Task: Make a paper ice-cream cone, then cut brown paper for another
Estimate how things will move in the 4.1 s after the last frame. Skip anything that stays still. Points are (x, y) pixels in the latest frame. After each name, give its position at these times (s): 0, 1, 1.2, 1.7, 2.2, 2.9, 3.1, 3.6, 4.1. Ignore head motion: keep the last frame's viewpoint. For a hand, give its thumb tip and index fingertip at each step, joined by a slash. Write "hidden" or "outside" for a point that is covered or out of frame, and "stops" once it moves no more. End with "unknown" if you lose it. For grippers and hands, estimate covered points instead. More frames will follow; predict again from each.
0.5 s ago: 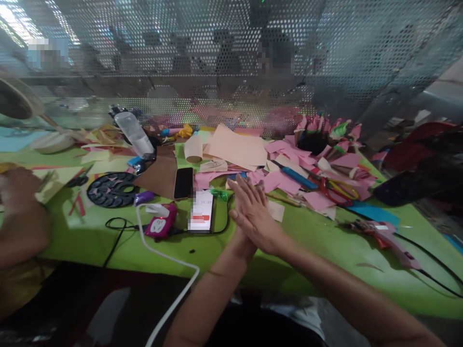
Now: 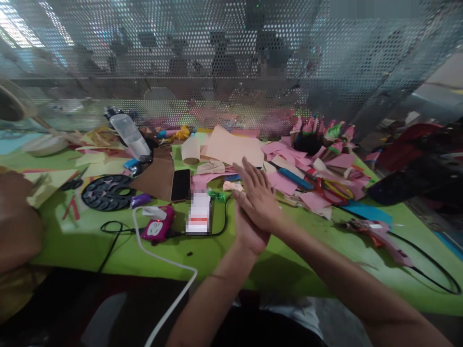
paper ice-cream cone with peach swirl: hidden (244, 200) (244, 200) (244, 200) (254, 207) (255, 200) (260, 200) stops
thin rolled green paper strip: hidden (248, 215) (250, 214) (262, 198) (275, 199) (258, 207) stops
left hand: (237, 190)/(256, 175) (241, 190)/(262, 177) (235, 188)/(261, 178) (237, 185)/(251, 182) (257, 214)/(244, 203) (256, 211)/(251, 204) (261, 211)/(255, 199) (260, 205)/(258, 195) (260, 203)/(256, 199)
right hand: (233, 191)/(232, 165) (241, 180)/(237, 156) (248, 193)/(242, 176) (260, 200)/(261, 200) (276, 200)/(276, 201) (270, 209)/(269, 210) (271, 206)/(271, 209) (271, 207)/(269, 210) (269, 209)/(267, 211)

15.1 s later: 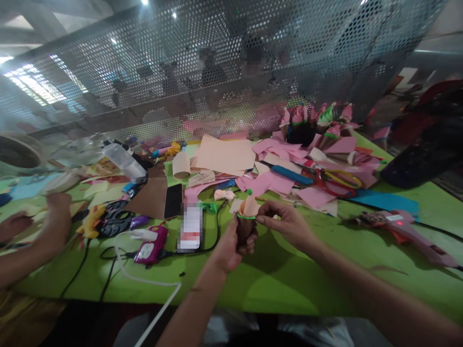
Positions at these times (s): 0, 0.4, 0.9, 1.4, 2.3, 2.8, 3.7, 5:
left hand: (238, 207)/(254, 230) (238, 208)/(255, 230) (242, 210)/(256, 221) (247, 215)/(247, 209) (249, 218)/(251, 219) (244, 213)/(251, 211) stops
right hand: (254, 218)/(260, 220) (257, 218)/(259, 219) (253, 220)/(257, 219) (252, 223)/(251, 216) (252, 222)/(252, 217) (254, 224)/(253, 218) (253, 218)/(259, 213) (254, 217)/(258, 213)

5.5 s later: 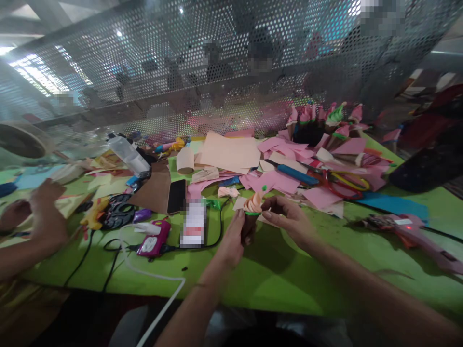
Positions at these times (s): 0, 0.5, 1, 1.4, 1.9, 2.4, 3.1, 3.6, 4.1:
left hand: (244, 207)/(252, 220) (247, 207)/(255, 220) (242, 203)/(255, 228) (245, 206)/(253, 223) (250, 209)/(260, 220) (241, 204)/(258, 223) (247, 206)/(263, 229) (241, 205)/(258, 223) (246, 206)/(260, 224)
right hand: (261, 211)/(263, 211) (259, 214)/(263, 212) (259, 213)/(262, 212) (266, 208)/(266, 212) (260, 213)/(268, 216) (260, 215)/(264, 215) (259, 216)/(271, 218) (262, 210)/(274, 215) (260, 213)/(270, 215)

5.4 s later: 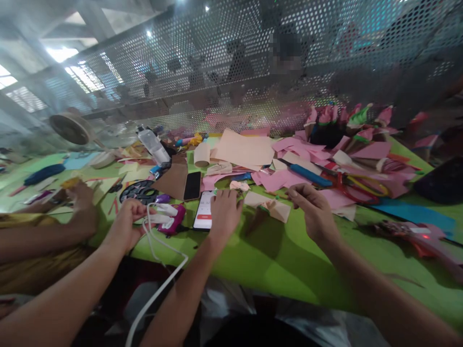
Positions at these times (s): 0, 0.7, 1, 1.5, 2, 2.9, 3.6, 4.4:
crumpled green paper piece: hidden (254, 193) (268, 192) (266, 193) (265, 202) (268, 210) (268, 212) (272, 212)
left hand: (241, 200)/(240, 200) (244, 196)/(250, 190) (268, 200)/(265, 180) (269, 196)/(273, 195) (268, 206)/(273, 206) (269, 202)/(269, 207) (268, 204)/(271, 208) (272, 210)/(273, 210)
right hand: (289, 191)/(288, 197) (274, 200)/(272, 191) (273, 200)/(274, 196) (269, 204)/(275, 205) (272, 202)/(271, 201) (273, 201)/(275, 205) stops

